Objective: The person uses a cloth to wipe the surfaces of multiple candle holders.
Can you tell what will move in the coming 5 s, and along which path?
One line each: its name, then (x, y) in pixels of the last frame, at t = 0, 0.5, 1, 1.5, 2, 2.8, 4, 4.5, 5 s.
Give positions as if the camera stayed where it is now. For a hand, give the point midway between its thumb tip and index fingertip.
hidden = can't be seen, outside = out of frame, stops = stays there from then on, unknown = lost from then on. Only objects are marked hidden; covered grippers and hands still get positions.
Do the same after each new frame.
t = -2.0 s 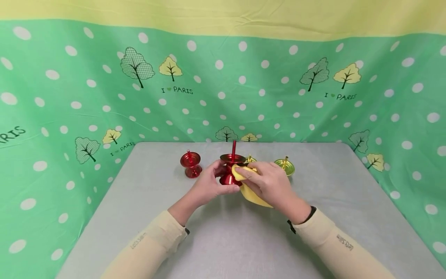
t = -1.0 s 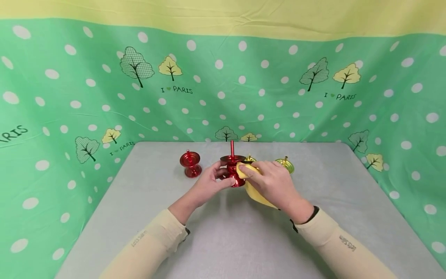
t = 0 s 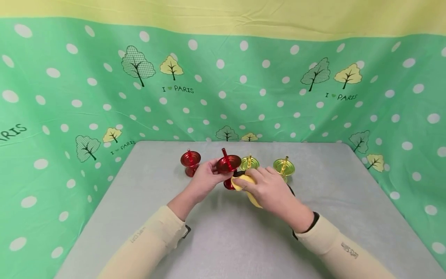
red metal candle holder: (229, 170) (230, 177) (235, 194) (229, 174) (228, 167) stops
yellow cloth with black trim: (249, 190) (257, 199) (261, 205) (257, 206) (248, 204) (249, 203) (247, 200) (246, 198) (243, 202)
left hand: (230, 169) (229, 177) (232, 192) (232, 173) (231, 167) (232, 167) (229, 168) stops
right hand: (237, 184) (240, 185) (237, 194) (238, 187) (232, 188) (236, 181) (233, 183) (233, 181) (229, 185)

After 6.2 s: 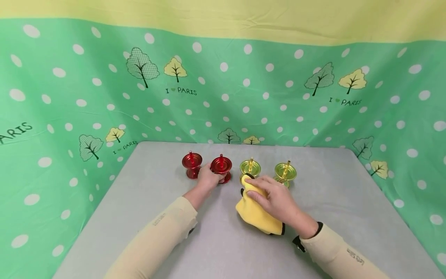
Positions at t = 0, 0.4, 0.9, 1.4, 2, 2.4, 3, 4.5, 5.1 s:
red metal candle holder: (192, 165) (192, 165) (192, 165) (193, 165) (187, 165) (211, 175) (222, 177) (214, 191) (212, 190)
yellow cloth with black trim: (256, 209) (257, 211) (254, 212) (253, 210) (247, 206) (237, 197) (236, 191) (237, 197) (247, 191)
left hand: (219, 171) (201, 170) (187, 160) (188, 162) (191, 160) (213, 174) (223, 180) (225, 191) (219, 193)
right hand: (245, 189) (245, 191) (242, 192) (240, 192) (236, 185) (227, 180) (228, 176) (226, 184) (240, 171)

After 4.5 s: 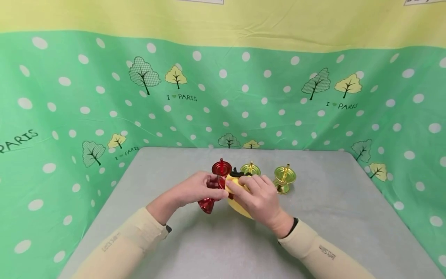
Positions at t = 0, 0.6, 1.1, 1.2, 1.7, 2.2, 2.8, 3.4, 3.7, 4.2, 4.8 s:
red metal candle holder: (214, 193) (213, 192) (219, 182) (220, 182) (225, 182) (226, 178) (231, 186) (228, 181) (227, 182) (227, 182) (231, 184)
yellow cloth with black trim: (237, 198) (246, 192) (242, 199) (240, 200) (243, 200) (244, 206) (249, 196) (249, 209) (249, 205) (246, 203) (252, 200)
left hand: (225, 193) (219, 195) (223, 181) (225, 182) (229, 179) (227, 177) (229, 180) (227, 179) (227, 179) (227, 178) (230, 180)
right hand: (226, 187) (240, 174) (237, 184) (232, 187) (233, 187) (232, 189) (241, 183) (234, 188) (236, 188) (236, 188) (243, 183)

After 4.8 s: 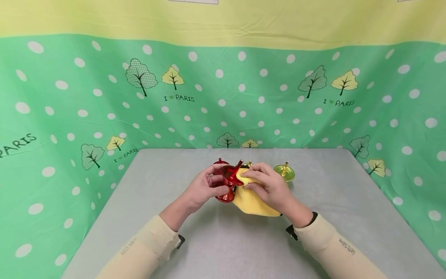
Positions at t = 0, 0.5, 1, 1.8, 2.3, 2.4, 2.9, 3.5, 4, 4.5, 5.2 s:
yellow cloth with black trim: (249, 199) (245, 206) (241, 204) (248, 199) (245, 203) (244, 203) (242, 202) (247, 199) (244, 198) (244, 194) (248, 194)

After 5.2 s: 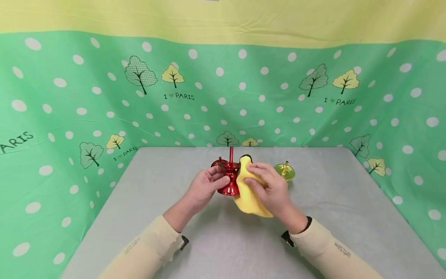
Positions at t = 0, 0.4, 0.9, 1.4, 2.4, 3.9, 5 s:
right hand: (243, 175) (239, 179) (238, 180) (235, 182) (234, 180) (235, 177) (237, 181)

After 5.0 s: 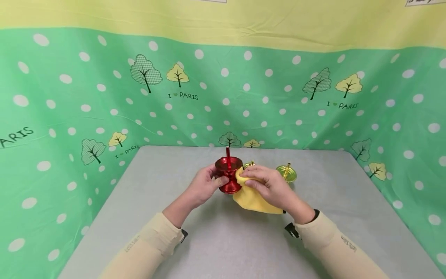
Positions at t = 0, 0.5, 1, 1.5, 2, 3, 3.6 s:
yellow cloth with black trim: (251, 198) (251, 201) (248, 203) (252, 206) (250, 208) (245, 207) (244, 206)
right hand: (240, 182) (239, 187) (239, 187) (241, 187) (238, 189) (234, 189) (233, 190)

